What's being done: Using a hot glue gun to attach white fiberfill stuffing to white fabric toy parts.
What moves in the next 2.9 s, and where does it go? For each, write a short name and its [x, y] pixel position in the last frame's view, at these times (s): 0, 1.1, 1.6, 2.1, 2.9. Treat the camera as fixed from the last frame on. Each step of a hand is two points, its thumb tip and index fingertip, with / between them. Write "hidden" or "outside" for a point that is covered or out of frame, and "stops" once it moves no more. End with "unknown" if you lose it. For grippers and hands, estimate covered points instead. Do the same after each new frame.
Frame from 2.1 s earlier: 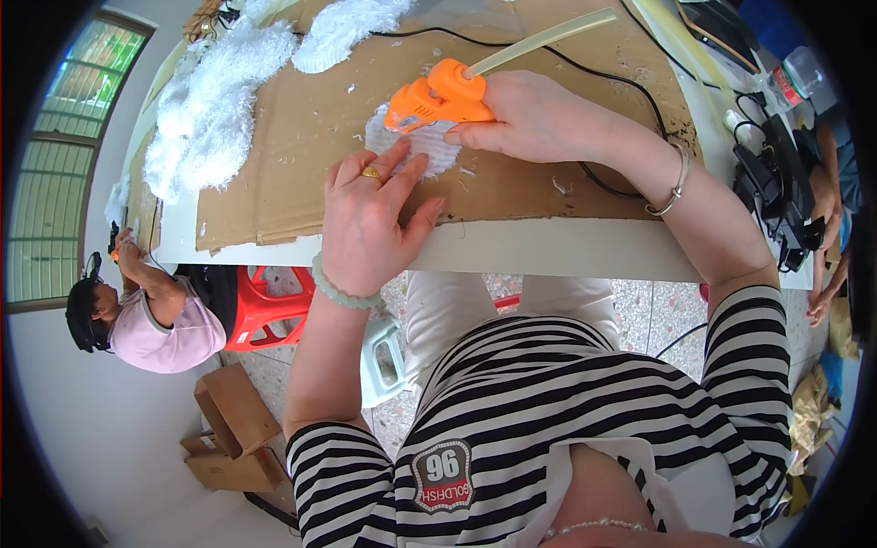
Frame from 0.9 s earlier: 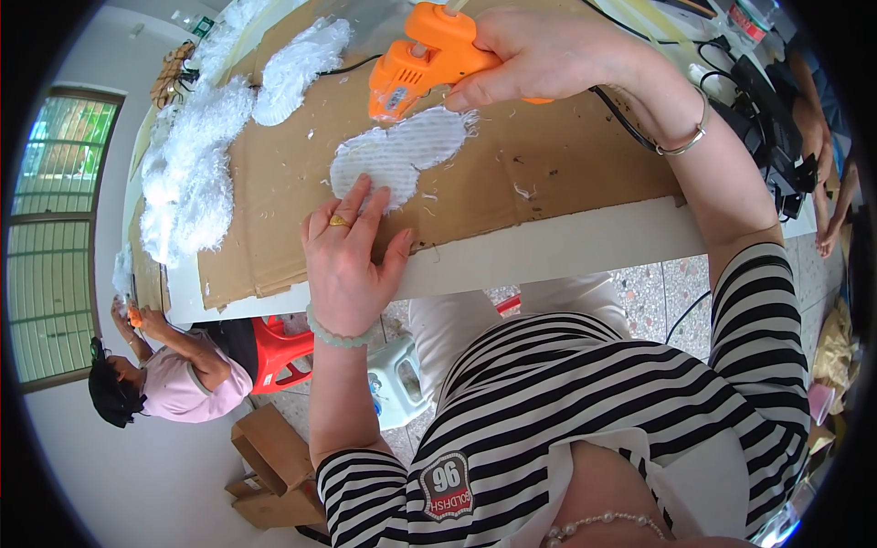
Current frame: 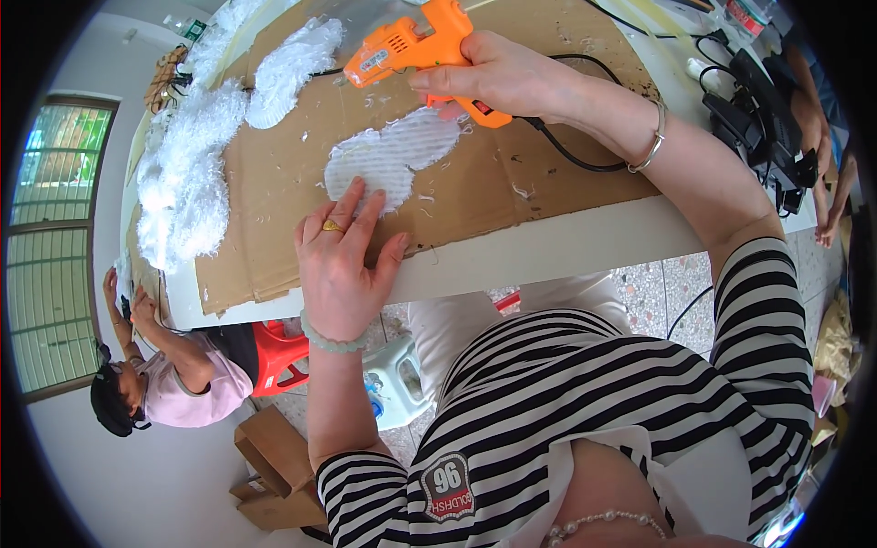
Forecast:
orange hot glue gun: [422, 52] [431, 90] [431, 93] [441, 83] [457, 67]
right hand: [411, 85]/[421, 85] [458, 132]/[455, 108] [460, 130]/[460, 105] [462, 113]/[487, 94] [495, 103]/[503, 78]

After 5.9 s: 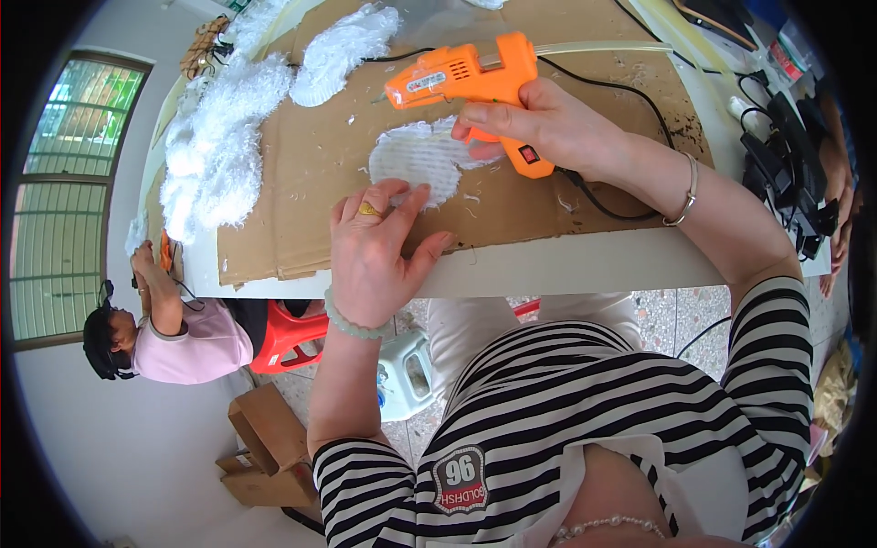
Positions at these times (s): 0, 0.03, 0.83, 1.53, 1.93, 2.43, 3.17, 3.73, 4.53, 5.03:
orange hot glue gun: [480, 82] [481, 81] [521, 52] [517, 59] [510, 62] [509, 64] [506, 68] [504, 70] [504, 71] [522, 30]
white ribbed furry fabric piece: [428, 155] [426, 154] [435, 156] [435, 157] [443, 159] [433, 157] [438, 159] [438, 160] [460, 153] [466, 149]
left hand: [439, 235]/[425, 192] [435, 232]/[421, 191] [406, 127]/[409, 121] [382, 135]/[384, 118] [409, 150]/[415, 137] [346, 149]/[349, 139] [376, 180]/[393, 158] [395, 167]/[393, 143] [449, 177]/[437, 143] [453, 179]/[437, 142]
right hand: [470, 108]/[453, 117] [471, 106]/[454, 116] [499, 64]/[486, 80] [491, 74]/[479, 89] [486, 79]/[477, 93] [486, 84]/[479, 97] [480, 96]/[477, 109] [476, 100]/[475, 111] [478, 95]/[474, 103] [493, 50]/[482, 64]

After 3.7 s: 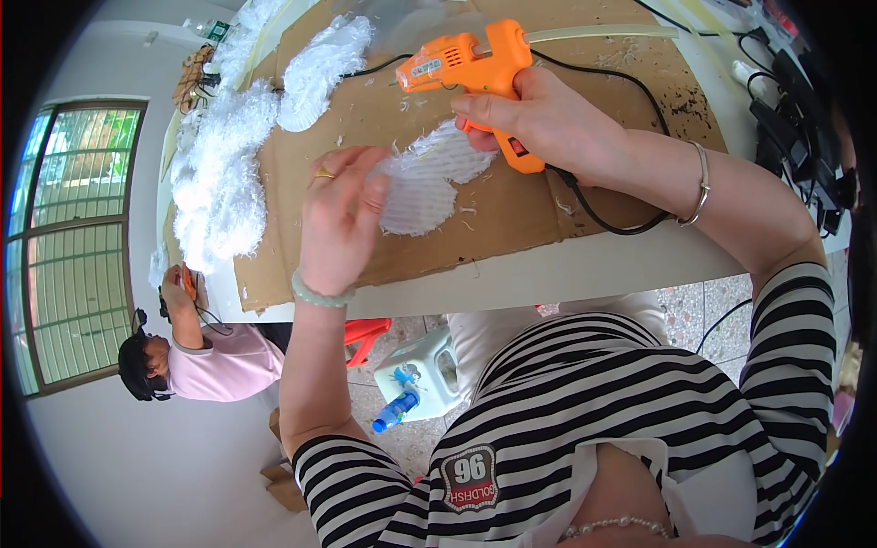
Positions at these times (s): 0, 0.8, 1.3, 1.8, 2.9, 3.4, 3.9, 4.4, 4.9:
orange hot glue gun: [481, 68] [481, 69] [492, 22] [488, 49] [494, 39] [496, 42] [494, 37] [488, 34] [468, 71]
white ribbed furry fabric piece: [428, 174] [450, 163] [454, 159] [459, 149] [427, 172] [430, 178] [425, 175] [426, 175] [415, 187]
left hand: [387, 186]/[381, 162] [442, 188]/[426, 154] [447, 191]/[424, 156] [470, 162]/[452, 126] [318, 168]/[312, 157] [354, 203]/[376, 167] [351, 190]/[365, 164] [460, 234]/[462, 218] [488, 278]/[468, 242]
right hand: [454, 107]/[459, 115] [455, 102]/[457, 108] [461, 51]/[456, 66] [460, 78]/[458, 86] [462, 63]/[464, 75] [465, 70]/[466, 82] [465, 61]/[464, 71] [450, 40]/[438, 45] [441, 107]/[434, 104]

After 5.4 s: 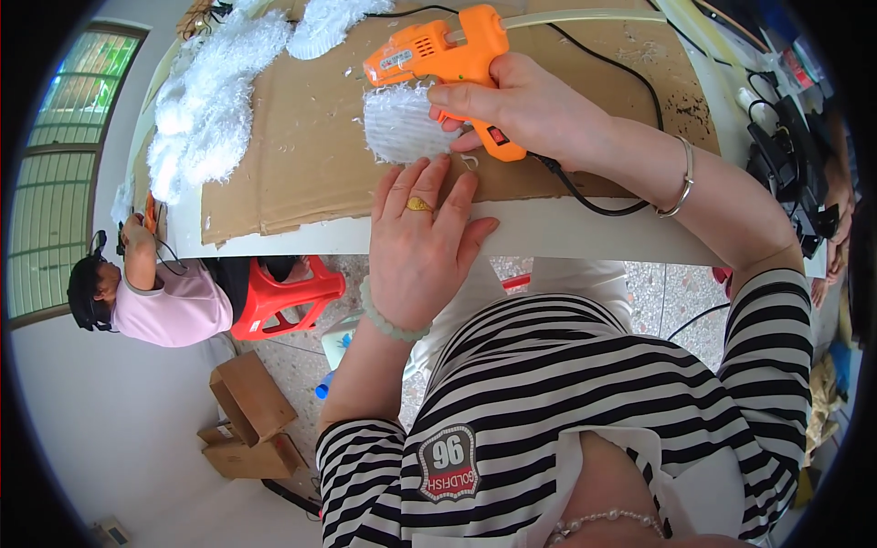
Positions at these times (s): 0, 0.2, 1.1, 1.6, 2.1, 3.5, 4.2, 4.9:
orange hot glue gun: [452, 58] [456, 51] [445, 40] [443, 67] [448, 64] [452, 73] [453, 88] [469, 15]
white ribbed furry fabric piece: [407, 123] [407, 123] [403, 122] [405, 121] [405, 119] [410, 123] [402, 129] [421, 108]
right hand: [432, 98]/[435, 101] [434, 89]/[438, 92] [433, 80]/[432, 77] [448, 114]/[454, 97] [455, 105]/[464, 92] [466, 112]/[479, 89] [471, 130]/[495, 108] [460, 61]/[479, 74]

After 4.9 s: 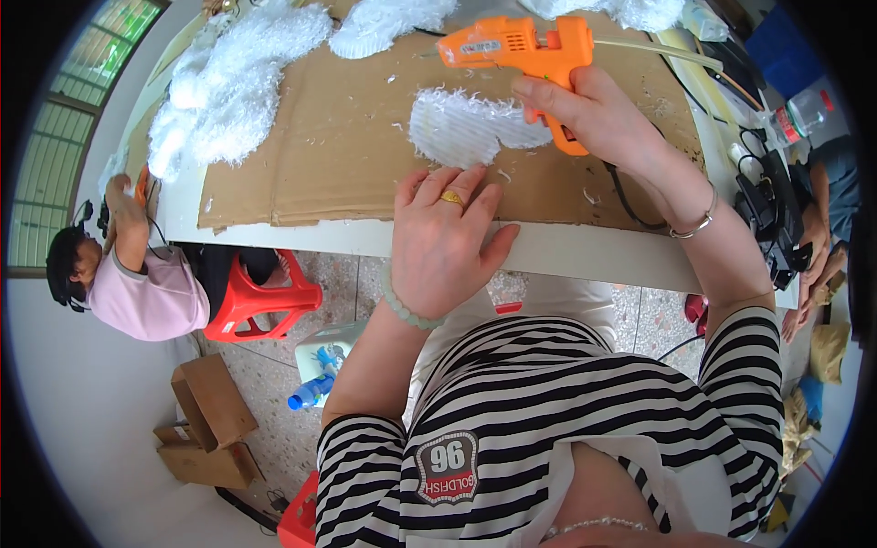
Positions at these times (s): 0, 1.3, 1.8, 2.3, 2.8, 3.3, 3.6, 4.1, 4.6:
orange hot glue gun: [532, 52] [521, 78] [522, 80] [517, 81] [507, 81] [508, 82] [553, 49] [610, 52] [548, 110]
white ribbed furry fabric piece: [469, 126] [447, 130] [462, 127] [447, 130] [452, 136] [449, 131] [469, 132] [467, 126] [459, 138]
left hand: [502, 228]/[495, 190] [407, 106]/[408, 100] [388, 114]/[405, 99] [402, 135]/[398, 127] [419, 125]/[418, 125] [411, 138]/[412, 128] [420, 138]/[424, 130] [405, 122]/[417, 118] [403, 127]/[425, 122]
right hand: [518, 91]/[526, 106] [500, 84]/[478, 97] [502, 84]/[476, 98] [496, 86]/[474, 100] [486, 95]/[465, 103] [487, 97]/[465, 103] [530, 58]/[497, 62] [602, 48]/[572, 57] [542, 143]/[538, 149]

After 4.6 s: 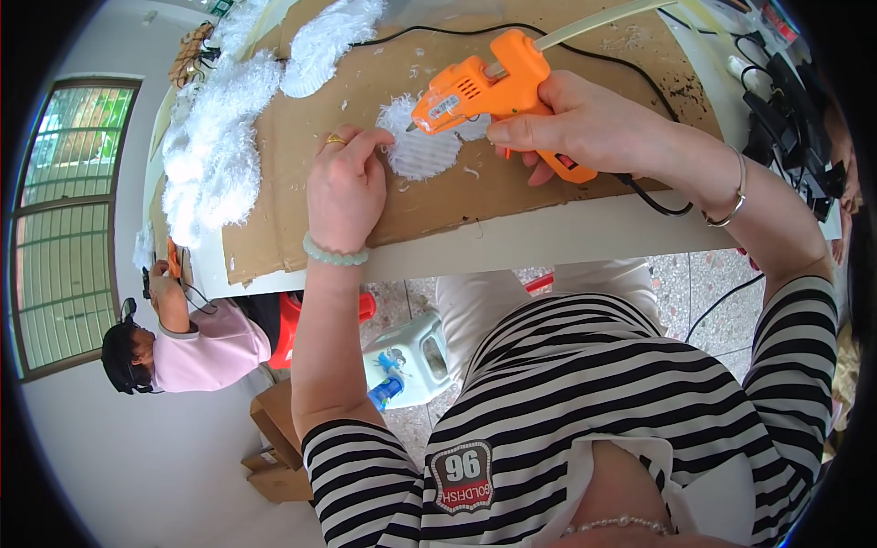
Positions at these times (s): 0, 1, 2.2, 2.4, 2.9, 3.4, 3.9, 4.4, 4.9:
orange hot glue gun: [491, 90] [453, 103] [488, 104] [489, 89] [451, 98] [459, 85] [438, 44] [409, 59] [407, 61]
white ribbed furry fabric piece: [425, 142] [419, 150] [417, 133] [414, 136] [418, 148] [418, 143] [399, 142] [391, 143] [392, 144]
left hand: [367, 151]/[385, 140] [377, 148]/[385, 135] [383, 146]/[384, 134] [377, 146]/[373, 130] [380, 150]/[372, 130] [377, 154]/[371, 131] [362, 163]/[352, 140] [287, 169]/[284, 163] [367, 162]/[367, 161]
right hand: [491, 133]/[499, 134] [455, 147]/[479, 153] [496, 151]/[531, 155] [493, 138]/[528, 147] [455, 145]/[503, 150] [462, 127]/[494, 134] [424, 76]/[407, 78] [383, 91]/[381, 101] [385, 90]/[380, 97]

